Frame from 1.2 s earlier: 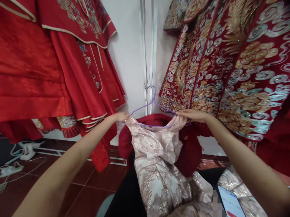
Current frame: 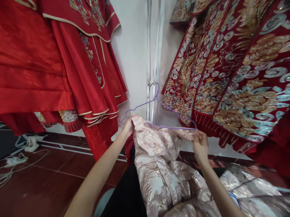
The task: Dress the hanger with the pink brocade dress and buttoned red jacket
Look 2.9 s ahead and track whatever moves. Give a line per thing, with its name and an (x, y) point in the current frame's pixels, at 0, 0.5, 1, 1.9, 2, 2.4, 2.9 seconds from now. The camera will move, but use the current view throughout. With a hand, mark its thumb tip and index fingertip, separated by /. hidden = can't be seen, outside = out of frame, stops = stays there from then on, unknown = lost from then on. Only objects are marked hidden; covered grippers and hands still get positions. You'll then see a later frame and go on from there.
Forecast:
left hand: (136, 115)/(137, 117) (135, 115)/(137, 117) (131, 121)/(132, 121) (123, 119)/(123, 119) (123, 117)/(123, 117) (126, 110)/(126, 105) (131, 110)/(132, 105)
right hand: (195, 132)/(194, 132) (200, 126)/(199, 125) (179, 112)/(179, 113) (179, 111)/(180, 113) (179, 111)/(179, 113) (185, 114)/(183, 110) (183, 118)/(181, 111)

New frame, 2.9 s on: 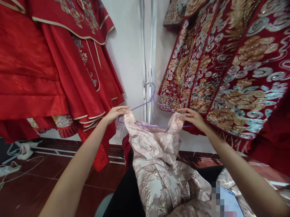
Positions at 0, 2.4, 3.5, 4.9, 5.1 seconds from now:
pink brocade dress: (155, 168) (157, 172) (157, 172) (157, 175) (157, 174)
red velvet jacket: (126, 148) (124, 148) (154, 116) (155, 121) (155, 121)
left hand: (128, 113)/(129, 108) (131, 129)/(130, 128) (124, 104)/(124, 107) (128, 120)/(126, 113) (127, 118)/(126, 113)
right hand: (180, 119)/(178, 112) (175, 132)/(176, 134) unknown

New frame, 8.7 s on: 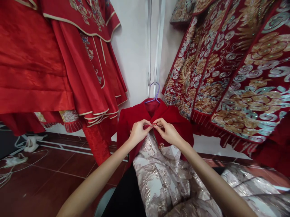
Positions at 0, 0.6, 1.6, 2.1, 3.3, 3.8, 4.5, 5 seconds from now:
red velvet jacket: (155, 119) (155, 119) (156, 122) (157, 124) (157, 124) (157, 130) stops
left hand: (152, 127)/(152, 125) (153, 128)/(154, 126) (134, 111)/(134, 112) (135, 113)/(135, 111) (157, 143)/(158, 130) (146, 143)/(147, 140) (140, 135)/(139, 132) (141, 134)/(139, 132)
right hand: (156, 126)/(154, 124) (155, 126)/(156, 124) (189, 122)/(190, 124) (185, 139)/(185, 140) (177, 126)/(175, 124) (148, 138)/(146, 133) (143, 133)/(141, 132) (143, 133)/(140, 132)

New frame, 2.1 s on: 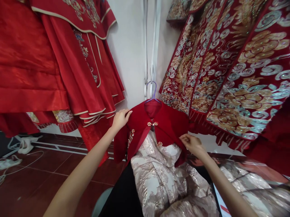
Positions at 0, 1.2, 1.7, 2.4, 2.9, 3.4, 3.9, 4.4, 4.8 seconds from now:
red velvet jacket: (154, 123) (153, 123) (154, 129) (153, 130) (153, 129) (153, 130) (152, 132) stops
left hand: (132, 112)/(132, 111) (154, 143)/(155, 129) (143, 142)/(144, 140) (137, 134)/(136, 131) (138, 133)/(136, 132) (130, 136)/(130, 133) (129, 147)/(130, 143) (134, 154)/(134, 150) (135, 154)/(135, 149)
right hand: (182, 138)/(182, 139) (173, 125)/(171, 123) (145, 137)/(143, 133) (140, 132)/(138, 131) (140, 132)/(137, 131) (148, 135)/(145, 134) (152, 151)/(152, 150) (148, 153)/(150, 150) (140, 153)/(143, 151)

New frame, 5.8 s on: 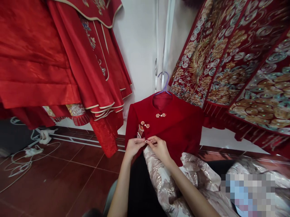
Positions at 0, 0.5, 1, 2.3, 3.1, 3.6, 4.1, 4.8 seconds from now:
left hand: (147, 143)/(145, 140) (144, 144)/(143, 139) (143, 141)/(143, 138) (145, 126)/(146, 126) (146, 123)/(147, 124) (147, 123)/(147, 124) (140, 118)/(141, 122) (165, 117)/(163, 116)
right hand: (148, 141)/(148, 140) (149, 143)/(148, 141) (154, 142)/(153, 141) (155, 144)/(155, 142) (154, 144)/(154, 142) (154, 145)/(154, 142) (159, 150)/(158, 148) (164, 152)/(165, 151)

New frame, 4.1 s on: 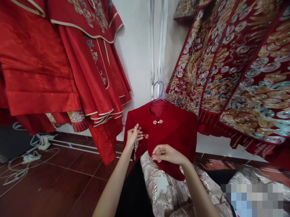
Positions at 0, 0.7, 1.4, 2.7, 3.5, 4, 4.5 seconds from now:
pink brocade dress: (163, 183) (163, 183) (163, 183) (165, 167) stops
red velvet jacket: (161, 133) (163, 134) (163, 134) (135, 147) stops
left hand: (138, 125)/(139, 129) (161, 124)/(160, 123) (160, 121)/(159, 121) (132, 114)/(131, 115) unknown
right hand: (154, 158)/(153, 155) (158, 160)/(160, 158) (166, 126)/(166, 123) (182, 118)/(186, 121) unknown

